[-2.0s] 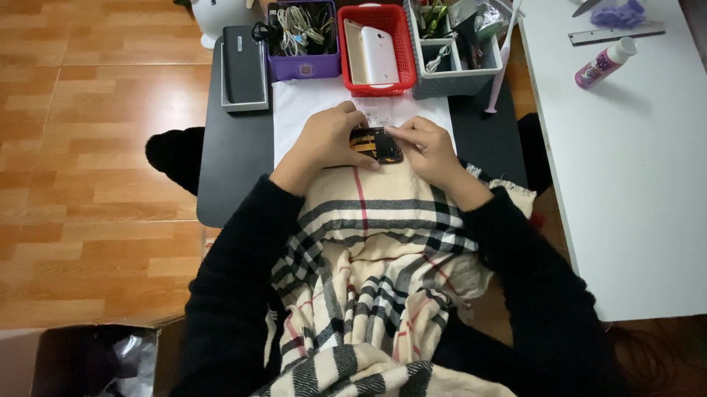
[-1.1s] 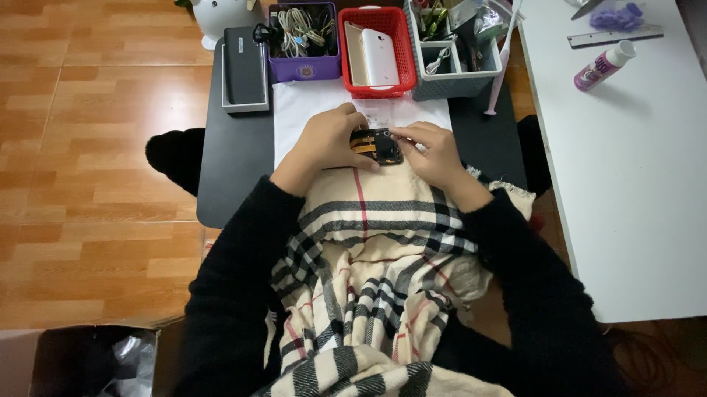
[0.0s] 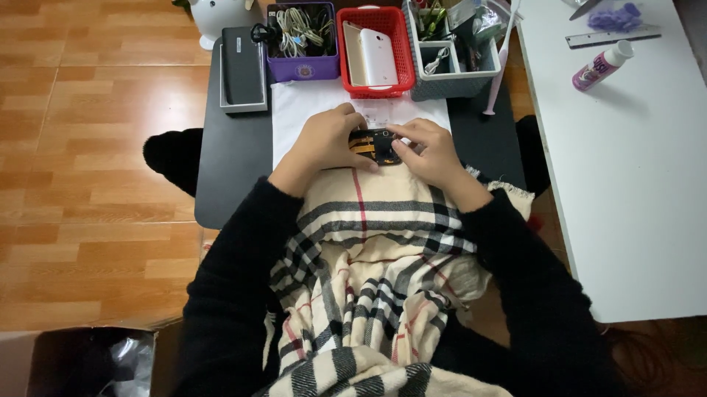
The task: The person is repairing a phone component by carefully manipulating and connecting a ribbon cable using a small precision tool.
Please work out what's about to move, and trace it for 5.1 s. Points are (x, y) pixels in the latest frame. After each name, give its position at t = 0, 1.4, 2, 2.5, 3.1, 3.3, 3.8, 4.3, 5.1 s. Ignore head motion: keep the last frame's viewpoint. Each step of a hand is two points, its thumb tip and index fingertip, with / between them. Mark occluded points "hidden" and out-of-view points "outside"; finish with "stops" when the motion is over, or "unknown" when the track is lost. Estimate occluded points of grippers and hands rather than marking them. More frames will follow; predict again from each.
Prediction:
thin precision screwdriver: (407, 142) (408, 148) (410, 144) (408, 135) (416, 130) stops
left hand: (375, 170)/(365, 129) (375, 171)/(365, 131) (378, 162)/(370, 123) (393, 164)/(394, 153) (392, 151)/(392, 144) (392, 152)/(392, 142) (392, 150)/(393, 141) (388, 153)/(391, 142) (390, 147)/(396, 138)
right hand: (394, 141)/(388, 125) (391, 143)/(389, 136) (391, 142)/(388, 134) (405, 131)/(400, 119) (416, 122)/(411, 111) stops

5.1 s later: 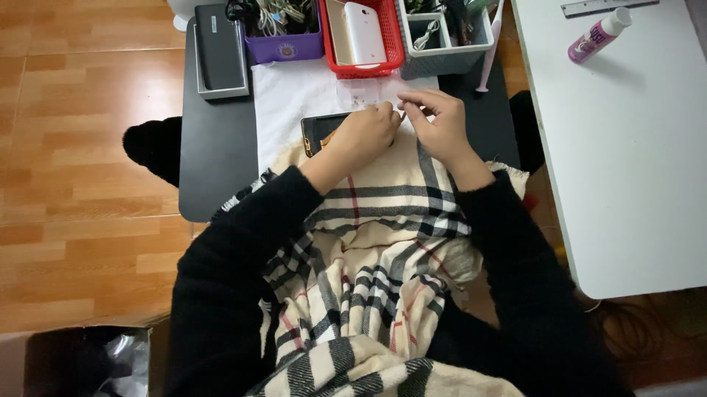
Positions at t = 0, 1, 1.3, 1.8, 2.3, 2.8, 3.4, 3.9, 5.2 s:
thin precision screwdriver: (404, 114) (405, 114) (405, 114) (404, 115) (397, 124) stops
left hand: (380, 129)/(386, 119) (373, 130)/(382, 122) (345, 103)/(360, 96) (345, 93)/(352, 91) (352, 154)/(343, 125) (339, 153)/(322, 117) stops
right hand: (405, 102)/(398, 94) (405, 101)/(397, 94) (405, 102)/(397, 96) (405, 101)/(397, 94) (385, 115)/(387, 109) (386, 118)/(390, 118) (385, 120)/(390, 123) (384, 124)/(388, 120) (390, 123)/(383, 122)

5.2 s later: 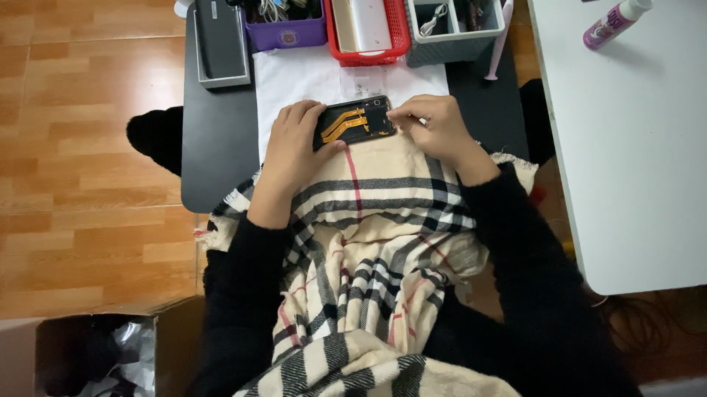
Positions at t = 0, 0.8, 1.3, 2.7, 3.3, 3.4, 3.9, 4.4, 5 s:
thin precision screwdriver: (399, 120) (403, 122) (393, 126) (394, 143) (395, 144) (394, 145) (390, 143) stops
left hand: (342, 145)/(325, 108) (341, 147)/(323, 108) (341, 147)/(323, 109) (336, 139)/(314, 117) stops
right hand: (395, 116)/(388, 115) (388, 117)/(382, 116) (394, 120)/(380, 119) (382, 145)/(380, 135) (392, 143)/(381, 137) (394, 144)/(380, 138) (385, 145)/(374, 132) stops

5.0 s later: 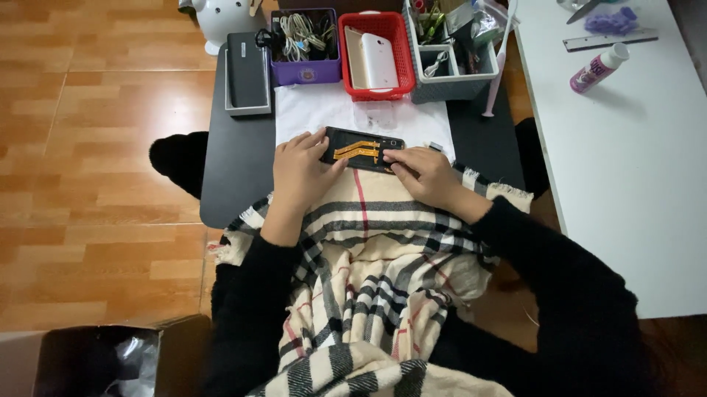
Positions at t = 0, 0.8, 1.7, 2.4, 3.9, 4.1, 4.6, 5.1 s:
left hand: (346, 162)/(328, 140) (348, 170)/(329, 141) (347, 167)/(328, 140) (347, 166)/(328, 140) (346, 167)/(328, 140) (348, 165)/(328, 140) (349, 167)/(329, 143) (391, 181)/(390, 155)

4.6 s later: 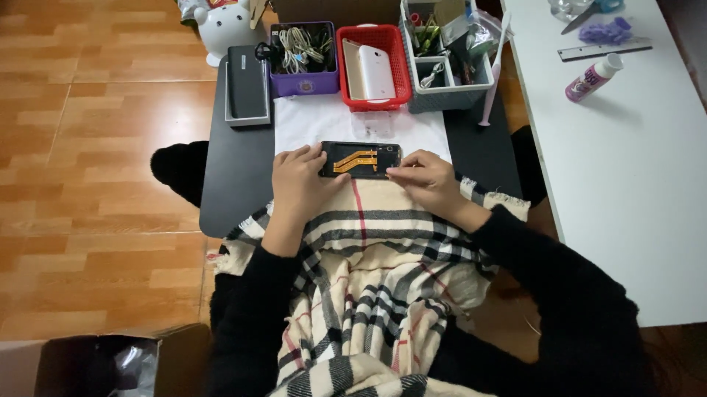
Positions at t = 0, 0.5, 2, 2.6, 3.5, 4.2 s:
thin precision screwdriver: (403, 173) (406, 171) (414, 162) (415, 160) (416, 162) (435, 160)
left hand: (347, 176)/(327, 152) (389, 190)/(388, 165) (389, 178)/(390, 167) (392, 182)/(395, 168) (408, 173)/(403, 171) (390, 180)/(385, 145)
right hand: (394, 175)/(388, 169) (400, 170)/(393, 164) (409, 160)/(409, 144) (413, 159)/(411, 145) (413, 155)/(416, 139) (426, 164)/(432, 157)

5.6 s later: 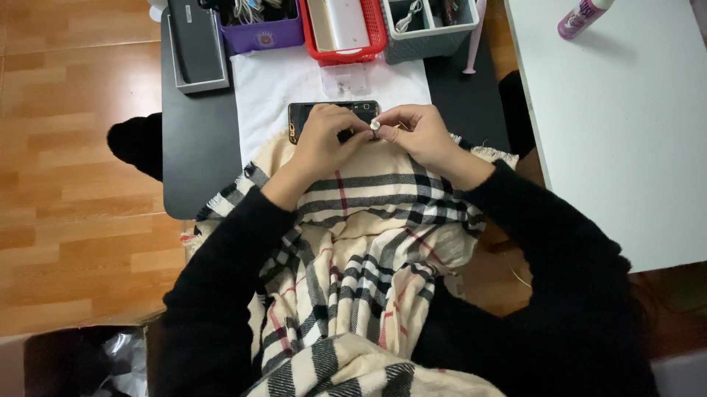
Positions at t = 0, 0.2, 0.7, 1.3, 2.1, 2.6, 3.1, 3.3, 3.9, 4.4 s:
thin precision screwdriver: hidden hidden (411, 121) (364, 116) (355, 118) (351, 123) (354, 122) (359, 121) (358, 126) (355, 121)
small silver cylindrical tool: (376, 127) (380, 117) (400, 109) hidden hidden hidden hidden hidden hidden hidden
left hand: (372, 134)/(371, 132) (357, 118)/(357, 116) (346, 85)/(328, 92) (329, 143)/(304, 103) stops
right hand: (373, 129)/(372, 117) (381, 118)/(379, 111) (413, 90)/(407, 79) (352, 117)/(354, 105) (344, 120)/(349, 112) (341, 124)/(343, 118) (341, 125)/(341, 117) (344, 122)/(344, 117) (339, 128)/(339, 122) (350, 118)/(336, 109)

